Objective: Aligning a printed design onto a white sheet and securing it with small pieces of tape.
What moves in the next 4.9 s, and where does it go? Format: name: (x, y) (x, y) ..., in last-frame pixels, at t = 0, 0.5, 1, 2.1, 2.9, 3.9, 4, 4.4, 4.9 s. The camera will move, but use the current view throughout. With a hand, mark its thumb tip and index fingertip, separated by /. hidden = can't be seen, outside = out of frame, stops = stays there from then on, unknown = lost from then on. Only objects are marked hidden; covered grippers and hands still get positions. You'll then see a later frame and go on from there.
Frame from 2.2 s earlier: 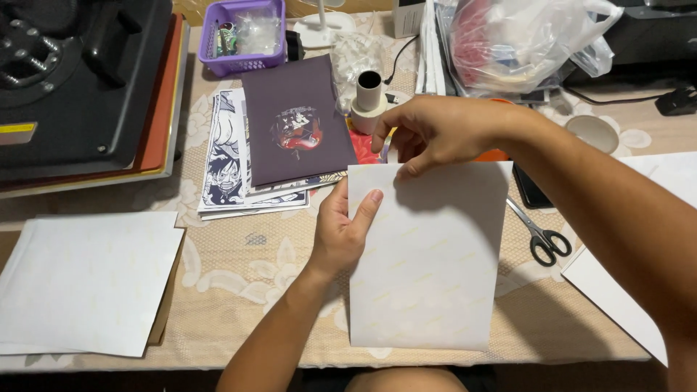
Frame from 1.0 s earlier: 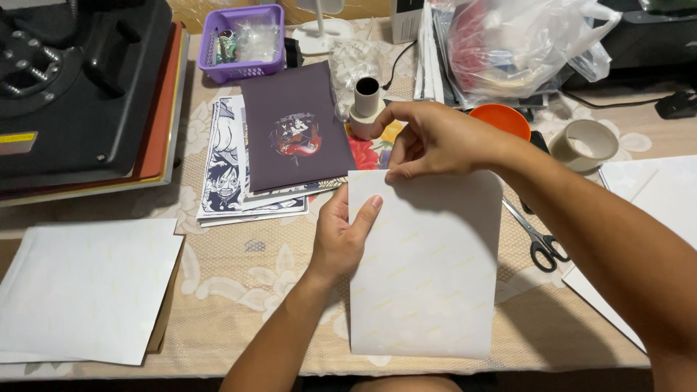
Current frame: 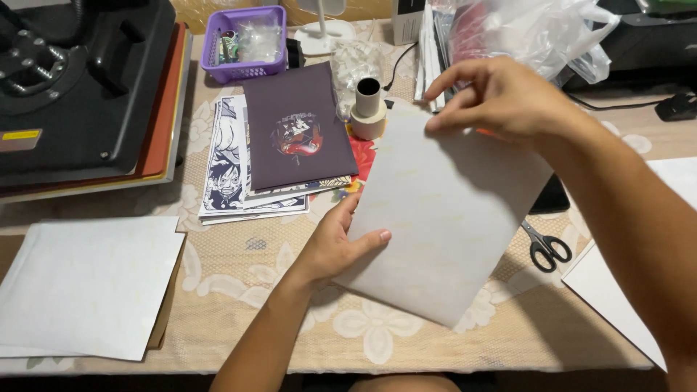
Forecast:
white sheet with yellow-watermarked transfer paper: (438, 212) (436, 157) (390, 171) (55, 299) (104, 272) stops
glossy blank white sheet: (615, 289) (615, 289) (615, 289) (615, 289) (615, 289) outside outside outside (470, 258)
left hand: (390, 231)/(385, 186) (326, 216)/(316, 194) (280, 213)/(276, 204) outside (180, 239)/(150, 242) (565, 291)/(567, 271) (576, 285)/(576, 260) (587, 247)/(579, 220) (400, 245)/(395, 216)
right hand: (429, 126)/(427, 107) (581, 100)/(606, 80) (506, 198)/(525, 179) (476, 291)/(472, 271) (655, 299)/outside outside outside outside (521, 314)/(529, 281)

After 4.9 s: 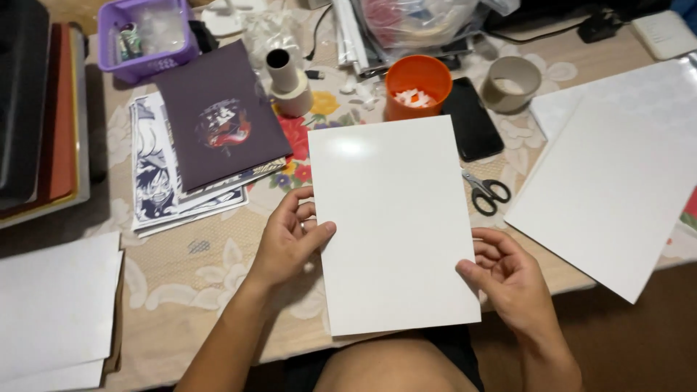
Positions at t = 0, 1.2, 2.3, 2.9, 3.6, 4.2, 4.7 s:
glossy blank white sheet: (394, 225) (370, 241) (370, 241) (370, 241) (370, 241) hidden hidden
purple printed design sheet with white back: (223, 118) (223, 118) (194, 102) (272, 278) (324, 254) (354, 245) (366, 245)
left hand: (333, 224)/(325, 195) (272, 165)/(264, 153) (188, 158)/(184, 151) (187, 355)/(214, 339) (244, 296)/(241, 270) (290, 245)/(280, 230) (316, 243)/(295, 225)
right hand: (462, 267)/(467, 234) (384, 159)/(385, 149) (394, 165)/(395, 160) (352, 267)/(346, 253) (375, 300)/(363, 291) (417, 259)/(423, 234) (412, 262)/(419, 234)

